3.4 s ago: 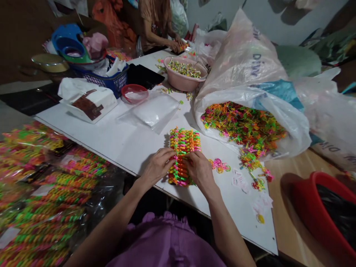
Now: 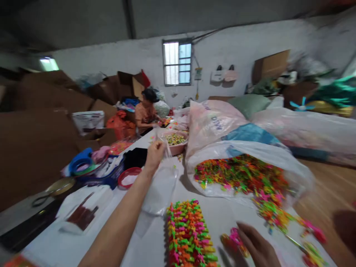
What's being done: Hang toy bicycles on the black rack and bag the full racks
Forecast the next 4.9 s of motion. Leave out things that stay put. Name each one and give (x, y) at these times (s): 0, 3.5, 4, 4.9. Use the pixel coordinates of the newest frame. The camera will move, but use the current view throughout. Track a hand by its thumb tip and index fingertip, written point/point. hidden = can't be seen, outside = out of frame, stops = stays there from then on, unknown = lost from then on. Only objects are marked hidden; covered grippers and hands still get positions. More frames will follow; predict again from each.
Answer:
clear plastic bag: (163, 157) (191, 209) (183, 204) (189, 200)
left hand: (167, 144)/(167, 146) (181, 203)/(183, 197) (169, 191)/(172, 184) (180, 180)/(183, 175)
right hand: (235, 225)/(233, 220) (223, 241)/(225, 224) (199, 190)/(199, 179) (205, 190)/(200, 178)

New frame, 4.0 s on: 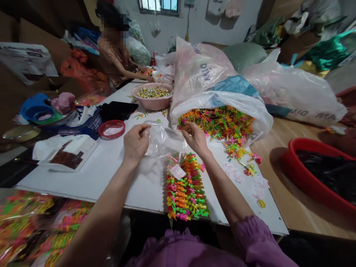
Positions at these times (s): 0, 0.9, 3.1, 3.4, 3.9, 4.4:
black rack full of colorful toy bicycles: (186, 187) (186, 187) (187, 206) (186, 205) (187, 201) (186, 201)
clear plastic bag: (164, 142) (170, 139) (184, 152) (183, 155) (184, 159) (184, 190)
small white paper label: (177, 171) (177, 171) (178, 195) (177, 193) (179, 186) (179, 190)
left hand: (150, 131)/(153, 127) (161, 122)/(164, 118) (174, 170)/(173, 169) (171, 185)/(169, 188) (169, 173)/(167, 172) (167, 224)/(162, 232)
right hand: (180, 131)/(180, 123) (185, 132)/(182, 124) (195, 167)/(194, 169) (199, 186)/(199, 192) (201, 174)/(201, 174) (208, 223)/(211, 225)

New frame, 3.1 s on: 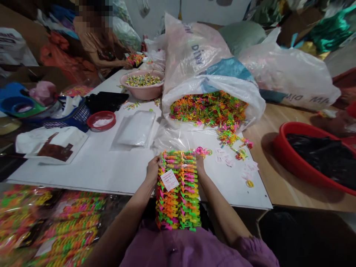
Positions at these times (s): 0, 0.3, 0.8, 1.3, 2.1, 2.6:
black rack full of colorful toy bicycles: (178, 190) (177, 189) (177, 184) (176, 185) (156, 169) (155, 143)
clear plastic bag: (175, 140) (174, 143) (175, 147) (174, 175) (162, 148) (155, 151)
small white paper label: (169, 180) (169, 179) (169, 171) (168, 175) hidden hidden
left hand: (166, 158)/(166, 157) (162, 172)/(161, 174) (159, 160)/(158, 160) (157, 206)/(152, 213) (147, 68)/(141, 72) (128, 161)/(138, 155)
right hand: (186, 154)/(186, 156) (190, 172)/(191, 177) (192, 160)/(191, 160) (196, 203)/(199, 204) (216, 79)/(222, 89) (177, 166)/(181, 169)

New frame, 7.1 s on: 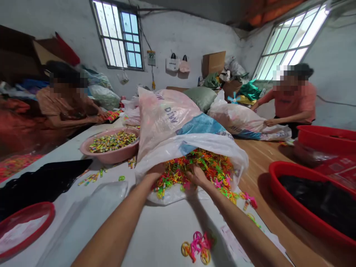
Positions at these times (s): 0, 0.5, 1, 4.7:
bunch of colorful toy bicycles: (175, 175) (169, 173) (173, 176) (184, 204)
right hand: (188, 172)/(189, 167) (181, 160)/(184, 158) (180, 162)/(181, 163) unknown

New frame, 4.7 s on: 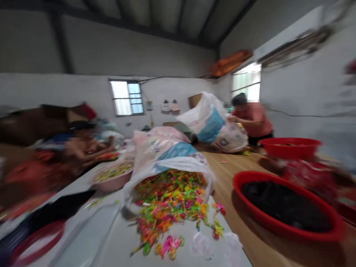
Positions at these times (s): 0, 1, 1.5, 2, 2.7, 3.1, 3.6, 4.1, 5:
pink and orange toy bicycle: hidden hidden hidden hidden hidden hidden (127, 222) outside outside

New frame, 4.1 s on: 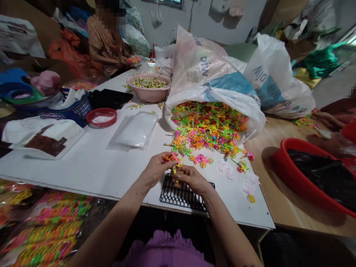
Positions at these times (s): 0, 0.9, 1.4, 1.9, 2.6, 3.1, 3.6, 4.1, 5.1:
black plastic grid rack: (185, 194) (189, 191) (191, 192) (181, 195) (181, 185) (180, 178) (181, 176) (182, 178) (181, 186)
pink and orange toy bicycle: (174, 161) (192, 169) (169, 172) (158, 168) (158, 168) (158, 168) (158, 168) (158, 168) (169, 159)
green and yellow toy bicycle: hidden hidden hidden hidden (171, 150) (167, 179) (161, 180) (155, 181) (155, 179)
left hand: (177, 161)/(176, 154) (167, 192)/(168, 180) (171, 200)/(172, 191) (158, 207)/(163, 198) (162, 193)/(162, 187) (159, 191)/(159, 180) (156, 189)/(158, 178) (153, 194)/(155, 175) (162, 166)/(159, 154)
right hand: (177, 175)/(174, 175) (180, 173)/(180, 174) (169, 178)/(167, 177) (170, 147)/(168, 146) (171, 157)/(172, 158) (161, 182)/(162, 181) unknown

